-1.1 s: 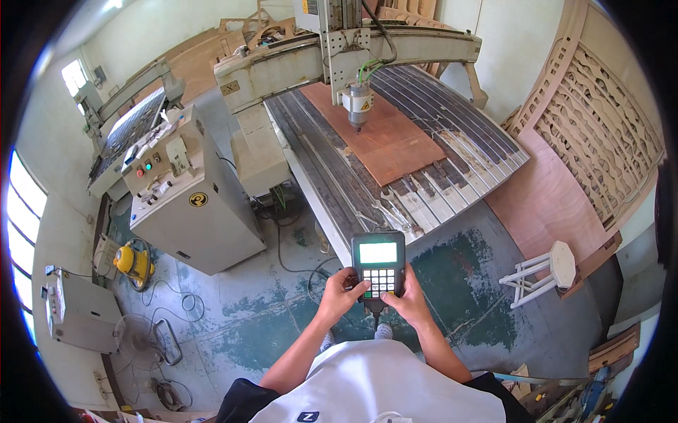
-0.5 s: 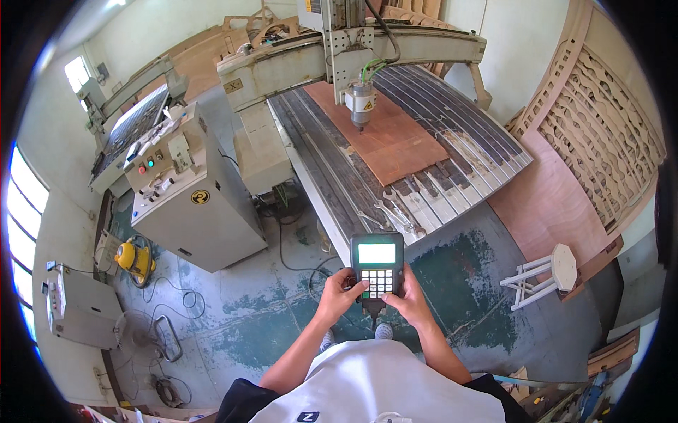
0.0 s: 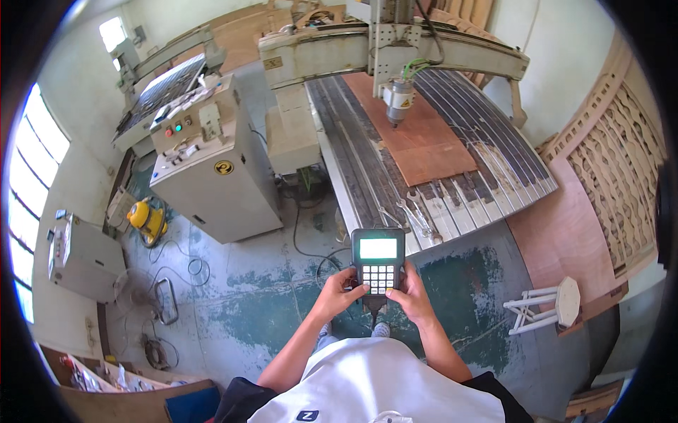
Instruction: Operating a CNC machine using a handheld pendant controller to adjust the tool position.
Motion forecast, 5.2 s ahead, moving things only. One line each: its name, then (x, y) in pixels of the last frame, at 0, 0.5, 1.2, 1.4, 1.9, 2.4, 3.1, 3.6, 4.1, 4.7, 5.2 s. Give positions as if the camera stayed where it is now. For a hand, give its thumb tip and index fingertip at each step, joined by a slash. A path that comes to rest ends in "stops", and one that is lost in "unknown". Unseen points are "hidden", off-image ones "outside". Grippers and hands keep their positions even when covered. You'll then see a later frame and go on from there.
black CNC pendant controller: (378, 262) (317, 271) (215, 217) (215, 192) (206, 133) (200, 106) (195, 98) (203, 116) stops
small orange and black tool: hidden hidden hidden hidden hidden hidden hidden hidden (212, 161) (301, 227) (399, 292)
left hand: (367, 287)/(364, 274) (330, 297)/(322, 279) (248, 252)/(247, 235) (243, 231)/(242, 216) (229, 175)/(229, 164) (216, 140)/(218, 131) (211, 122)/(211, 120) (210, 138)/(204, 137) (217, 165)/(214, 162) (313, 257)/(315, 256) (400, 302)/(396, 293)
right hand: (387, 292)/(393, 255) (348, 291)/(343, 254) (261, 247)/(264, 212) (256, 226)/(259, 195) (239, 167)/(242, 144) (226, 135)/(232, 117) (220, 121)/(228, 104) (224, 147)/(234, 130) (263, 217)/(282, 207) (308, 334)/(326, 339) (386, 386)/(396, 390)

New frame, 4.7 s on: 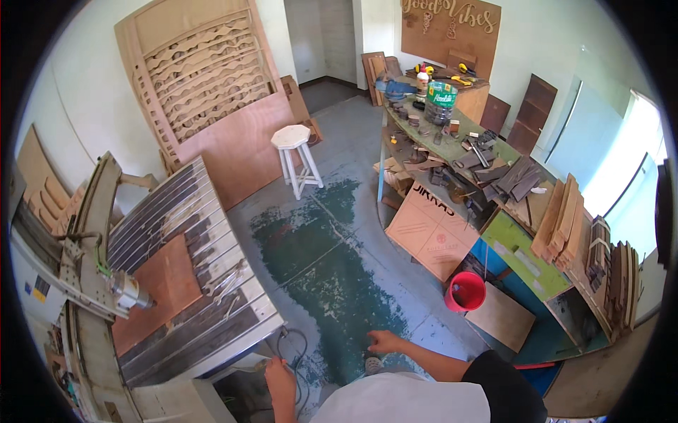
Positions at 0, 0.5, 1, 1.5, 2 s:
small orange and black tool: (260, 384) (292, 283) (286, 219) (302, 204) hidden
small black rectangular case: (418, 106) (418, 106) (418, 106) (428, 118) (346, 124)
left hand: (284, 366)/(282, 364) (301, 280)/(293, 286) (283, 209)/(286, 216) (295, 194)/(296, 200) (311, 184)/(307, 185)
right hand: (367, 349)/(365, 333) (384, 263)/(386, 253) (406, 113)/(408, 108) (430, 121)/(432, 118) (355, 131)/(345, 120)

